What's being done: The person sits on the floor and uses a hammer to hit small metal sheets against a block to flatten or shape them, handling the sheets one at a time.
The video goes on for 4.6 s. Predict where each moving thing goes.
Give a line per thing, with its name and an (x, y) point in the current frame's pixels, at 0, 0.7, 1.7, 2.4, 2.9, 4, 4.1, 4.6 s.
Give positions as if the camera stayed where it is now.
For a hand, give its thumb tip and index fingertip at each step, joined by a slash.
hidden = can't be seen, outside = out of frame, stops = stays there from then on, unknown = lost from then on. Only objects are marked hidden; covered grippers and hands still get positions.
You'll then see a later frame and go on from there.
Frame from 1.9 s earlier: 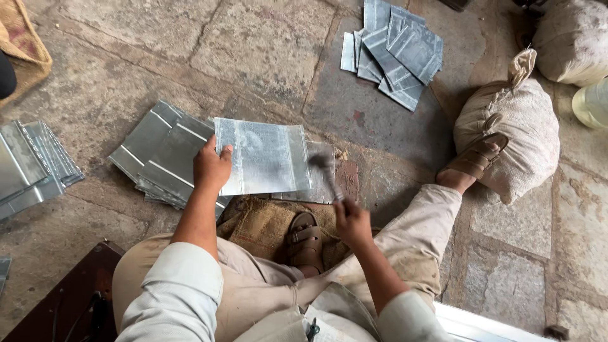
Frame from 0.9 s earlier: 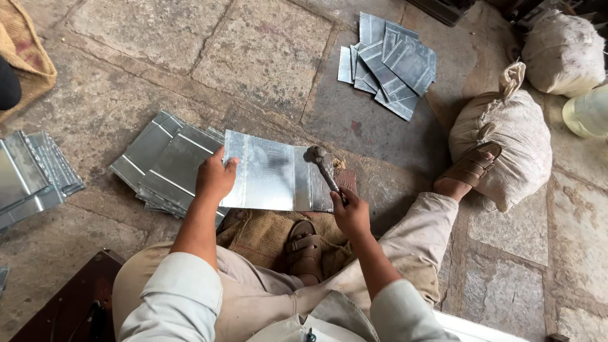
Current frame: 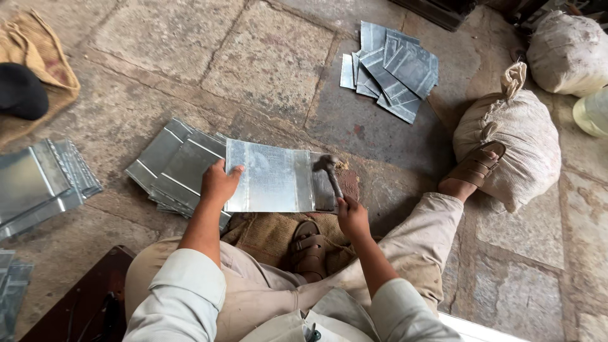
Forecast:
metal hammer: (334, 182) (345, 220) (361, 210) (373, 203) (428, 182) (450, 162) (443, 190) (427, 154)
galvanized metal sheet: (269, 178) (279, 175) (279, 177) (279, 163) (278, 164) stops
left hand: (241, 167)/(228, 163) (246, 184)/(252, 176) (249, 176)/(233, 171) (264, 161)/(234, 159) stops
right hand: (340, 197)/(341, 198) (343, 224)/(336, 229) (357, 211)/(354, 216) (361, 206)/(364, 198) (394, 199)/(393, 186) (419, 184)/(417, 173) (406, 201)/(405, 184) (407, 186)/(402, 172)

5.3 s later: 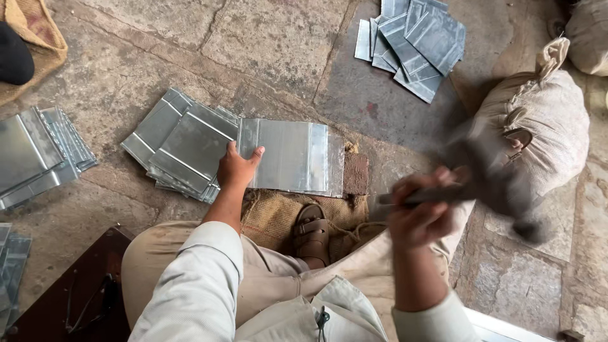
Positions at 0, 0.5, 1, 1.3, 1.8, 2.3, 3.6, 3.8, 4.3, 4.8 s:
metal hammer: (461, 190) (426, 146) (373, 142) (391, 195) (487, 164) (401, 141) (433, 140) (366, 191) (473, 182) (400, 118)
galvanized metal sheet: (283, 155) (282, 159) (283, 160) (282, 160) (280, 163) (280, 165) (279, 169) (281, 170) (277, 173) (277, 175)
left hand: (263, 149)/(233, 143) (264, 154)/(233, 145) (264, 154)/(232, 144) (264, 155)/(232, 147) (262, 155)/(230, 150) (265, 155)/(229, 143) (263, 163)/(228, 149) (265, 163)/(229, 149) (262, 164)/(226, 148) (260, 166)/(225, 151)
right hand: (408, 200)/(407, 183) (401, 188)/(396, 172) (377, 173)/(376, 163) (381, 201)/(378, 188) (441, 193)/(438, 175) (391, 177)/(383, 168) (406, 175)/(397, 156) (369, 199)/(364, 181) (430, 194)/(414, 177) (394, 166)/(383, 155)

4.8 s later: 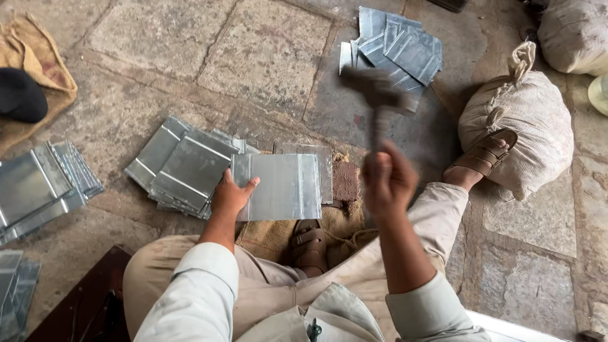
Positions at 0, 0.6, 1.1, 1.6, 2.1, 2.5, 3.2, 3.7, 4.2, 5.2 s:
metal hammer: (377, 119) (361, 111) (325, 148) (317, 166) (325, 154) (318, 171) (320, 183) (326, 186) (318, 203) (338, 229)
galvanized metal sheet: (275, 187) (275, 190) (277, 185) (279, 188) (279, 185) (279, 184) (274, 174) (268, 173) (266, 169) (415, 58)
left hand: (259, 179)/(226, 168) (258, 181)/(224, 169) (259, 181)/(225, 169) (258, 181)/(225, 171) (258, 180)/(226, 169) (258, 177)/(227, 168) (250, 167)/(223, 167) (245, 165)/(220, 166) (240, 162)/(220, 165) (394, 210)/(393, 196)
right hand: (375, 163)/(367, 155) (365, 155)/(361, 144) (336, 177)/(338, 171) (326, 180)/(327, 186) (333, 177)/(334, 176) (327, 185)/(327, 187) (331, 202)/(330, 200) (334, 208)/(337, 204) (332, 214)/(334, 210) (338, 230)/(334, 241)

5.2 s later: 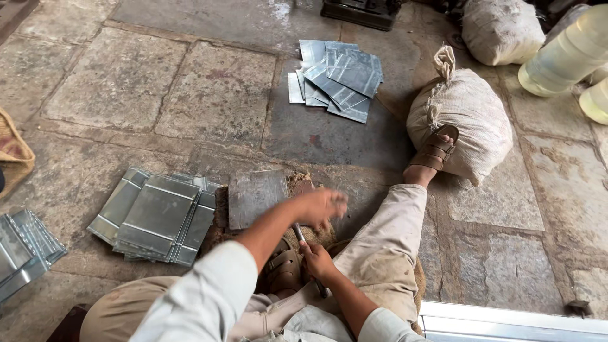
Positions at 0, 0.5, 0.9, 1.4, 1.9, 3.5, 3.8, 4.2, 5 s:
metal hammer: (302, 239) (304, 229) (311, 229) (312, 224) (310, 222) (298, 203) (346, 159) (291, 203) (345, 159)
galvanized metal sheet: (159, 215) (159, 215) (162, 207) (168, 204) (153, 192) (231, 193) stops
left hand: (341, 211)/(343, 198) (162, 207)/(161, 206) (146, 216)/(133, 229) (146, 211)/(133, 239) (138, 205)/(129, 213) (211, 199)/(194, 209) (208, 198)/(189, 207) (207, 197)/(185, 200) (207, 196)/(185, 196)
right hand: (302, 240)/(300, 251) (303, 241)/(303, 250) (304, 235)/(309, 242) (306, 230)/(309, 235) (303, 230)/(306, 233) (295, 214)/(296, 207) (324, 183)/(324, 180) (292, 220)/(296, 218) (326, 189)/(322, 191)

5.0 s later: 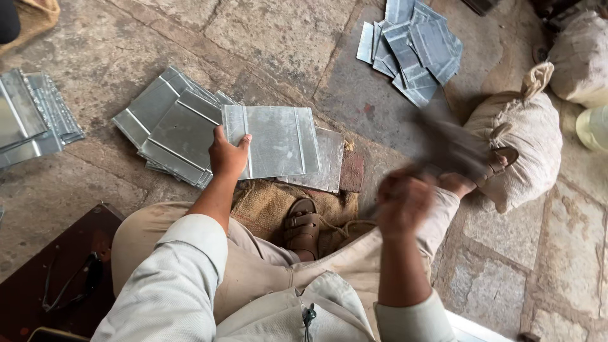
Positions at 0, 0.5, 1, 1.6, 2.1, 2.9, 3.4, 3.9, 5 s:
metal hammer: (439, 161) (364, 158) (322, 176) (320, 174) (324, 178) (360, 151) (316, 173) (329, 174) (433, 210)
right hand: (404, 184)/(394, 183) (366, 175)/(355, 188) (329, 186)/(331, 196) (330, 185)/(329, 198) (338, 193)/(334, 200) (360, 175)/(350, 184) (325, 185)/(327, 196) (330, 195)/(329, 196) (404, 207)/(381, 193)

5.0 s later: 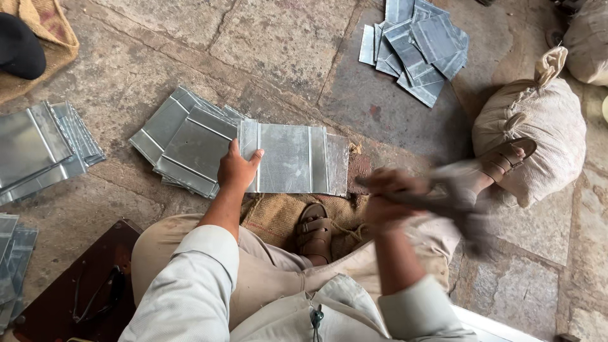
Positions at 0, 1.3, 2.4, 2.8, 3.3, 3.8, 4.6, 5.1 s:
metal hammer: (439, 205) (331, 172) (462, 214) (389, 138) (332, 163) (328, 173) (351, 136) (330, 163)
right hand: (409, 204)/(385, 192) (334, 185)/(338, 201) (414, 203)/(390, 194) (392, 171)/(380, 183) (346, 182)/(344, 200) (342, 184)/(342, 199) (361, 168)/(354, 179) (337, 179)/(337, 194)

